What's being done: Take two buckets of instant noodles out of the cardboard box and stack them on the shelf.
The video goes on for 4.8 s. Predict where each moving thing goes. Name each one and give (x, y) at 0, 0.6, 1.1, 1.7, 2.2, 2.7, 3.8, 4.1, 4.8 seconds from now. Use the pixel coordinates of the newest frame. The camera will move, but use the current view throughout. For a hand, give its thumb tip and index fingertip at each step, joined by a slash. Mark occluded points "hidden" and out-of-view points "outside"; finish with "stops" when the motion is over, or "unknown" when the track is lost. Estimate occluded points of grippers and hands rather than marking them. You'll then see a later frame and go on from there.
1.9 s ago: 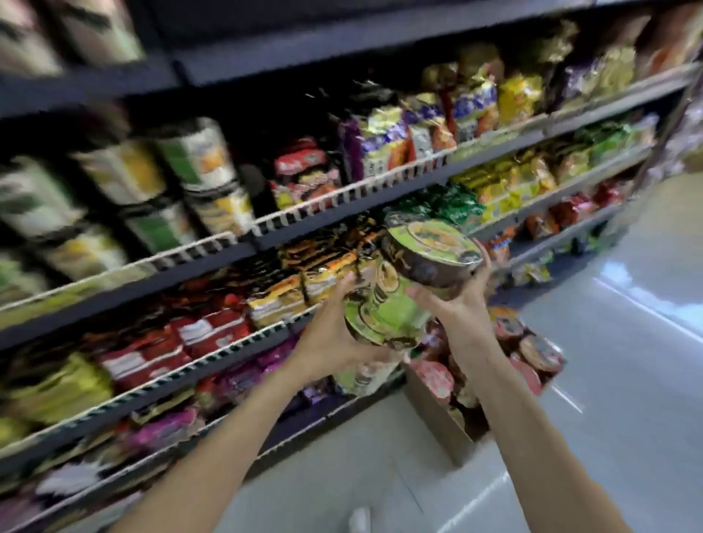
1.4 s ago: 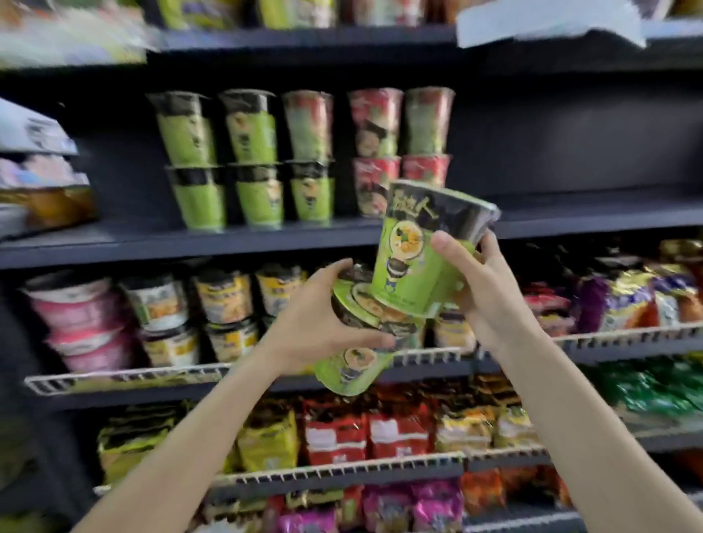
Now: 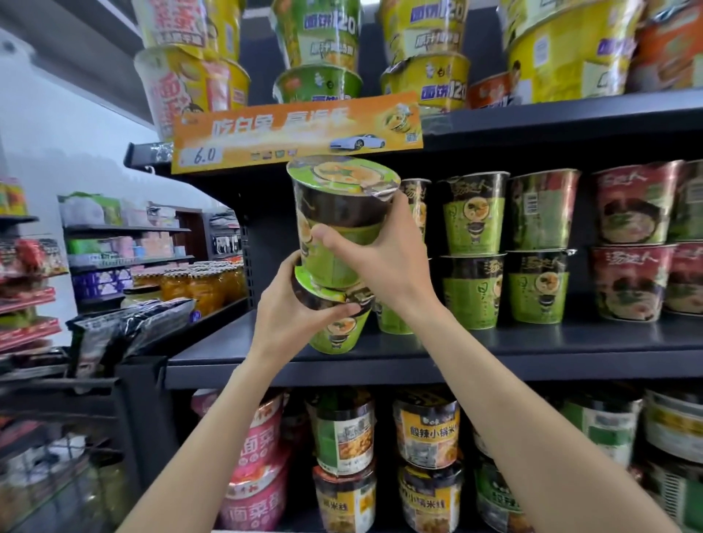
green noodle cup with black rim: (333, 313) (333, 314) (316, 316) (330, 303) stops
green noodle cup with black rim: (341, 220) (340, 222) (298, 222) (322, 224) stops
left hand: (360, 308)/(316, 252) (363, 310)/(313, 253) (332, 281)/(292, 265) (337, 273)/(296, 255) (419, 318)/(414, 297) outside outside outside outside
right hand: (313, 229)/(370, 185) (312, 226)/(362, 185) (272, 212)/(338, 193) (309, 231)/(356, 189) (464, 317)/(460, 290) outside outside outside outside

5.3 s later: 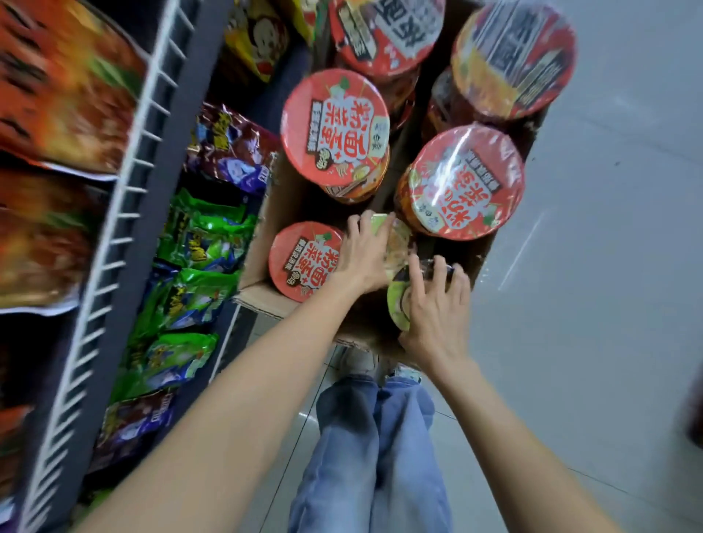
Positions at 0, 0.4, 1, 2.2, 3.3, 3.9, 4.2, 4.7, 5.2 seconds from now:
green noodle cup with black rim: (387, 240) (346, 363) hidden hidden hidden hidden hidden hidden hidden
left hand: (397, 267)/(387, 209) (374, 462)/(332, 278) unknown

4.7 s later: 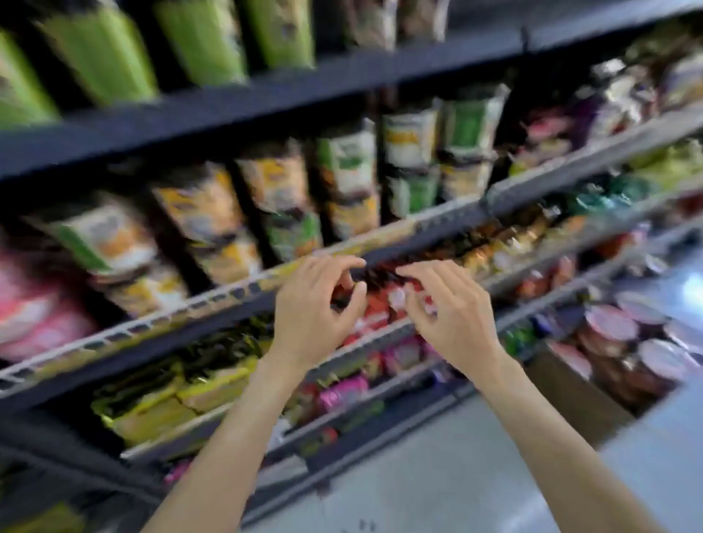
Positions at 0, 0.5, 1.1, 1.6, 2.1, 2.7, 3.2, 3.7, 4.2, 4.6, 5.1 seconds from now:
pink noodle bucket: (610, 326) (610, 326) (610, 326) (598, 313) (594, 318) (646, 285) outside outside outside outside outside
pink noodle bucket: (667, 363) (667, 363) (667, 363) (647, 357) (648, 355) outside outside outside outside outside outside
left hand: (361, 278)/(358, 264) (593, 390)/(588, 383) (647, 302)/(637, 295) (599, 317)/(585, 324) (597, 321)/(581, 324) (651, 287)/(632, 289) outside outside outside outside outside
right hand: (411, 280)/(400, 272) outside/(701, 409) (691, 337)/(700, 331) (653, 343)/(678, 341) (660, 349)/(662, 339) outside outside outside outside outside outside

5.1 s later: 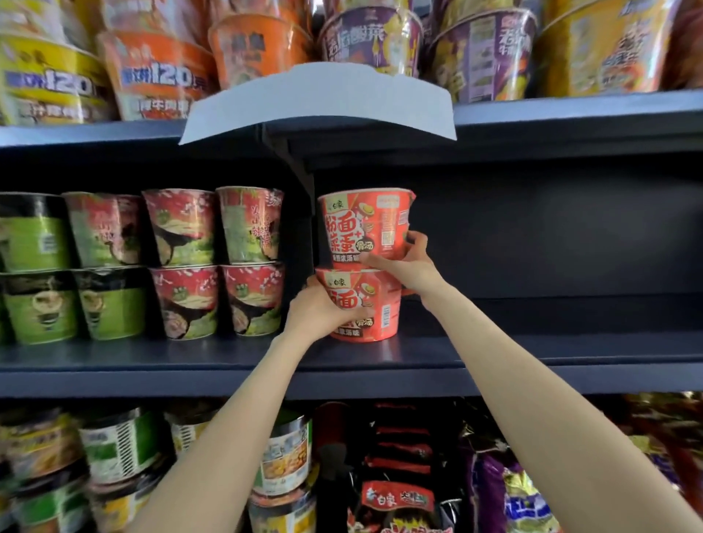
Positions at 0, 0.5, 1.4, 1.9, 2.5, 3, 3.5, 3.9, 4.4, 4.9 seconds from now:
left hand: (377, 311)/(324, 278) (352, 302)/(315, 264) outside outside outside outside outside outside outside outside
right hand: (361, 258)/(402, 235) (392, 275)/(398, 245) outside outside outside outside outside outside unknown

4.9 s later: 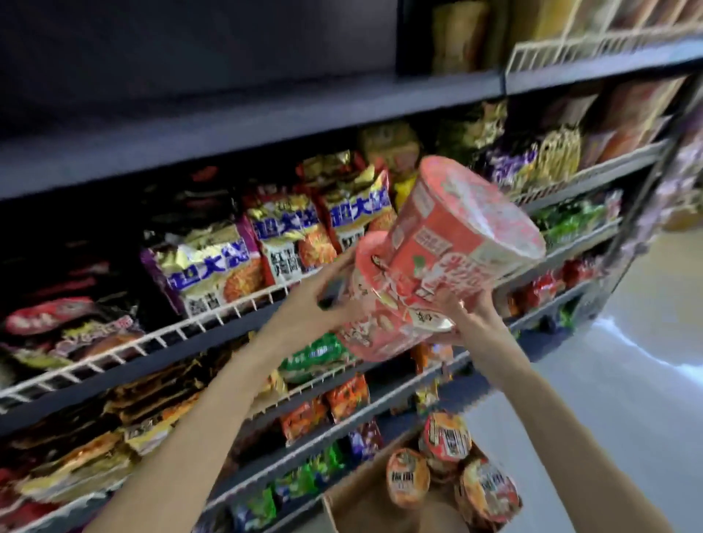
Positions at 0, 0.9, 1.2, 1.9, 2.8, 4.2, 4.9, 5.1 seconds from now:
pink noodle bucket: (461, 236) outside outside outside hidden hidden hidden hidden
pink noodle bucket: (387, 304) (64, 70) (34, 83) (3, 90) hidden hidden hidden hidden
red noodle bucket: (446, 438) (446, 438) (446, 438) (446, 438) (446, 438) (446, 445) (487, 395) (492, 366)
red noodle bucket: (489, 492) (489, 492) (489, 492) (489, 492) (489, 492) (499, 474) (512, 340) (527, 304)
left hand: (380, 303)/(366, 243) (76, 57)/outside (38, 68)/outside outside (443, 487)/(441, 476) (440, 455)/(420, 438) (473, 389)/(460, 369) (478, 345)/(459, 330)
right hand: (432, 289)/(464, 255) outside outside (17, 19)/outside (512, 501)/(504, 481) (505, 478)/(512, 458) (536, 394)/(521, 348) (531, 346)/(534, 306)

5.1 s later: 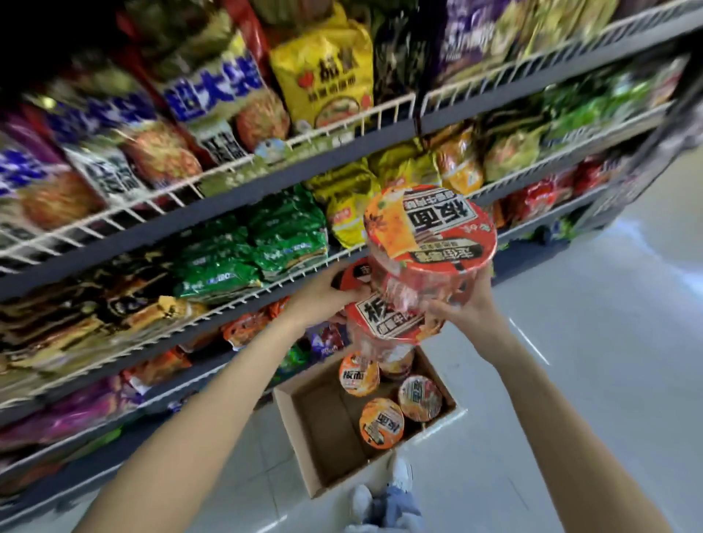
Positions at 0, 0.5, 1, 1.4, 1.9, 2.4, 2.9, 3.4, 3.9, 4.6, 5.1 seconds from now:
red noodle bucket: (387, 313) (354, 67) outside outside outside outside hidden hidden hidden hidden hidden
red noodle bucket: (428, 244) outside hidden outside outside outside hidden hidden hidden hidden hidden
orange noodle bucket: (381, 423) (381, 423) (381, 423) (381, 423) (381, 423) (381, 423) (381, 423) (381, 423) (381, 423) (349, 432) (334, 396)
left hand: (374, 288)/(363, 263) (360, 130)/outside outside outside outside outside (325, 262)/(332, 258) (338, 395)/(335, 389) (381, 421)/(363, 405) (347, 432)/(327, 427) (340, 390)/(328, 393)
right hand: (414, 304)/(453, 241) outside unknown

